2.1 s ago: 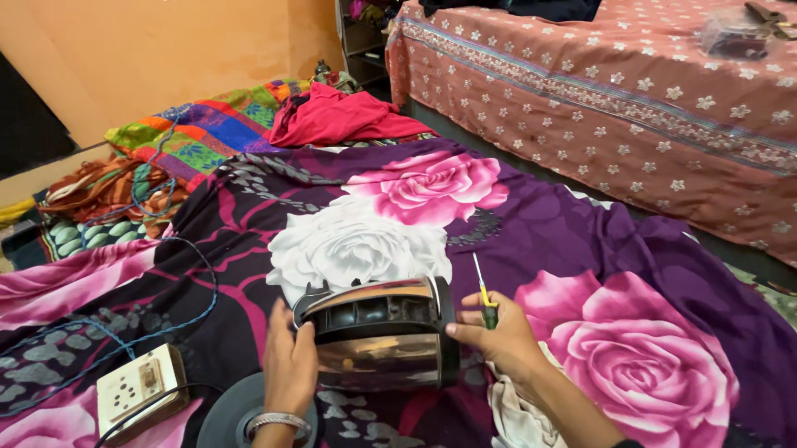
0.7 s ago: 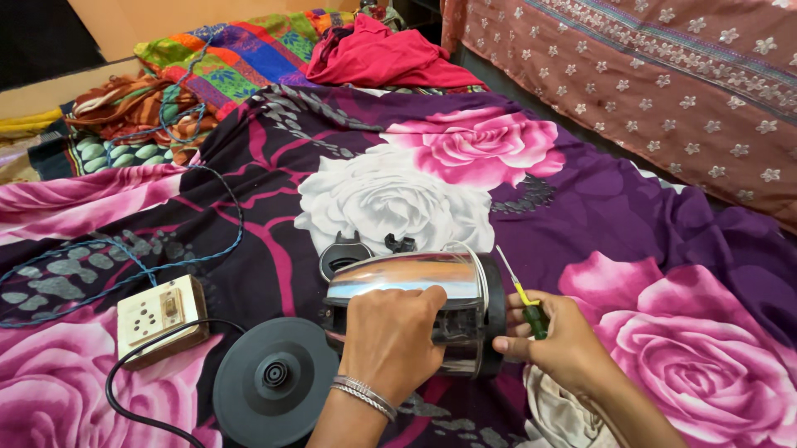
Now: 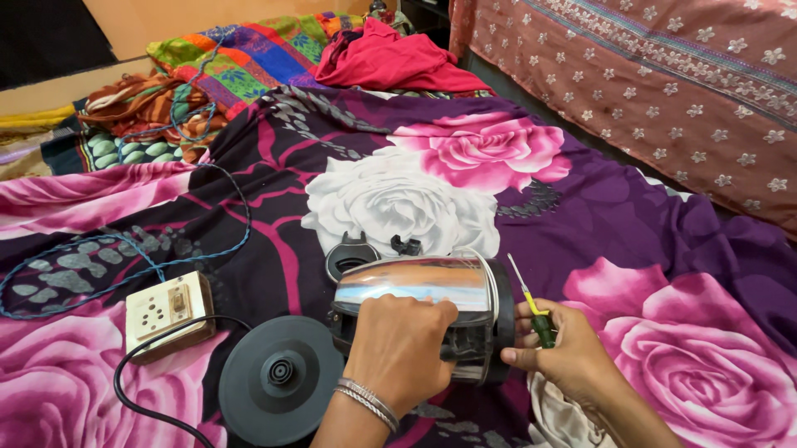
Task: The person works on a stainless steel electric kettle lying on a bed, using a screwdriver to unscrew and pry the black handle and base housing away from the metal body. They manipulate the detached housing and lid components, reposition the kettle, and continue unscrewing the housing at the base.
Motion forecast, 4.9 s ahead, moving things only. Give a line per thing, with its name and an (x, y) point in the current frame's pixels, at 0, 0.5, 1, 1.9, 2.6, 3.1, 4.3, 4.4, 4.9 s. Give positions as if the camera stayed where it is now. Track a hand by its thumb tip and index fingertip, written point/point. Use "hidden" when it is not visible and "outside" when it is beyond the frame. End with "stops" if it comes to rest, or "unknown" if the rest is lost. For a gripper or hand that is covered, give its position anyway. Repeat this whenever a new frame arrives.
green and yellow screwdriver: (534, 307) (533, 304) (531, 303) (532, 305) (536, 309) (534, 306) (520, 331) stops
left hand: (442, 355)/(437, 334) (442, 346)/(439, 324) (439, 342)/(439, 320) (438, 337)/(442, 320) (443, 341)/(447, 323) (442, 330)/(448, 329) (434, 312)/(441, 295) stops
right hand: (505, 359)/(511, 322) (501, 353)/(510, 314) (502, 353)/(508, 316) (505, 354)/(511, 321) (508, 359)/(517, 326) (504, 355)/(513, 321) (630, 387)/(635, 391) (624, 398)/(631, 400) (650, 416)/(652, 409)

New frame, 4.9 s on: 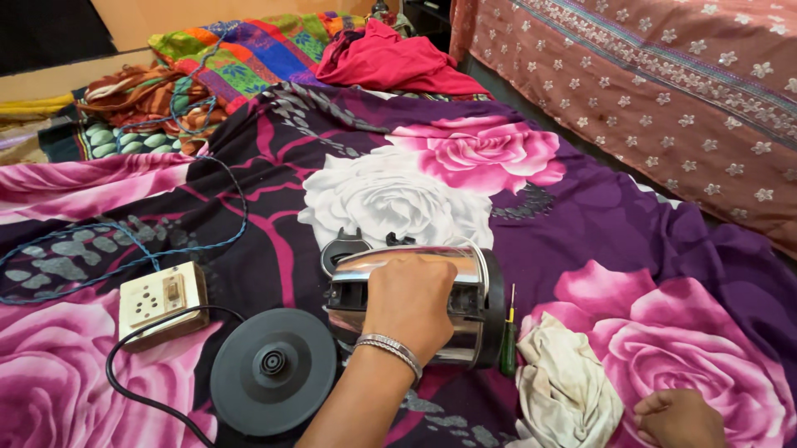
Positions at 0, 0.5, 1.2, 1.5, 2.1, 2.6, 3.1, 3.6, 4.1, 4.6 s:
green and yellow screwdriver: (509, 327) (509, 327) hidden hidden hidden hidden hidden (516, 319) (575, 250) (553, 291)
left hand: (429, 305)/(437, 292) (434, 305)/(442, 293) (475, 296)/(476, 292) (473, 298)/(474, 292) (465, 301)/(470, 298) (464, 305)/(468, 307) (454, 299)/(458, 299) (450, 300)/(455, 297) (453, 302)/(454, 294) (489, 299)/(492, 303)
right hand: (636, 418)/(638, 412) (537, 305)/(538, 294) (512, 301)/(533, 295) (514, 295)/(536, 289) (513, 297)/(516, 293) (502, 301)/(513, 300) (535, 295)/(532, 302) (519, 342)/(525, 347) (601, 245)/(616, 240) (576, 311)/(573, 273)

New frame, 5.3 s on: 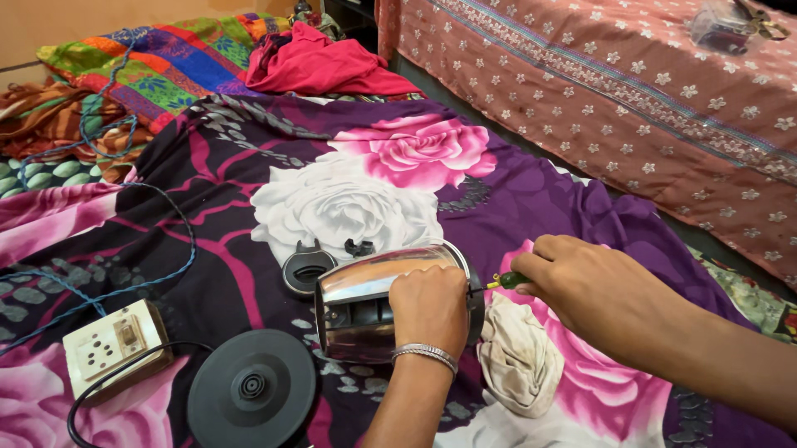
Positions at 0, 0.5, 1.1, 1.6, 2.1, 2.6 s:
stainless steel electric kettle: (397, 302) (400, 308) (394, 315) (395, 323) (392, 326) (394, 333)
green and yellow screwdriver: (499, 283) (498, 301) (490, 284) (492, 310) (478, 303) (491, 312)
left hand: (446, 292)/(449, 295) (458, 313)/(460, 308) (470, 309)/(440, 310) (459, 325)/(422, 264) (445, 323)/(418, 261) (443, 326)/(416, 269)
right hand: (527, 300)/(519, 270) (534, 310)/(541, 302) (530, 303)/(509, 279) (509, 330)/(531, 320) (524, 326)/(516, 315) (536, 330)/(519, 311)

